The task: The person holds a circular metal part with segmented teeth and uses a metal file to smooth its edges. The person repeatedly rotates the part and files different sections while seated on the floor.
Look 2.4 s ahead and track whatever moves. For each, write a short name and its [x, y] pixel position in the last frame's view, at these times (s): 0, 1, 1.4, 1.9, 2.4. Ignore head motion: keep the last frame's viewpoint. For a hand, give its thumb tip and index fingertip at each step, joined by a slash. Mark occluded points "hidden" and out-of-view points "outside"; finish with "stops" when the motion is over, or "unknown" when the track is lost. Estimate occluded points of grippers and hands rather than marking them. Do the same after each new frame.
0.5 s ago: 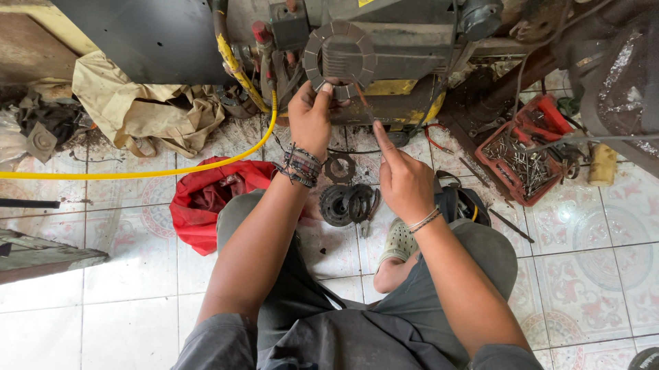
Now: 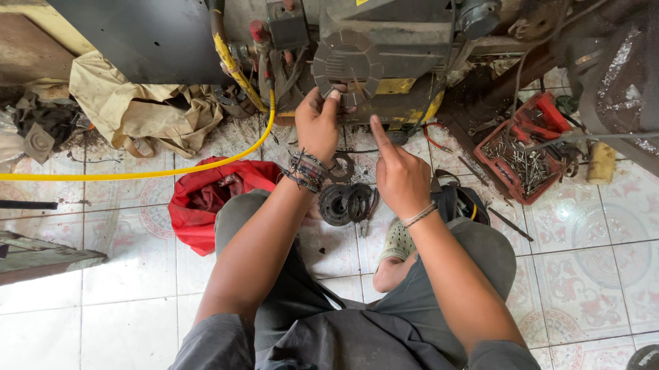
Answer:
segmented metal ring plate: [347, 68] [324, 52] [322, 52] [335, 63] [299, 44]
thin metal file: [367, 105] [365, 109] [362, 112] [361, 108] [355, 126]
left hand: [335, 92]/[345, 88] [314, 80]/[323, 73] [313, 80]/[323, 72] [324, 89]/[332, 83] [292, 79]/[300, 72]
right hand: [389, 154]/[373, 118] [393, 158]/[375, 125] [391, 162]/[370, 128] [387, 154]/[367, 121] [390, 174]/[367, 146]

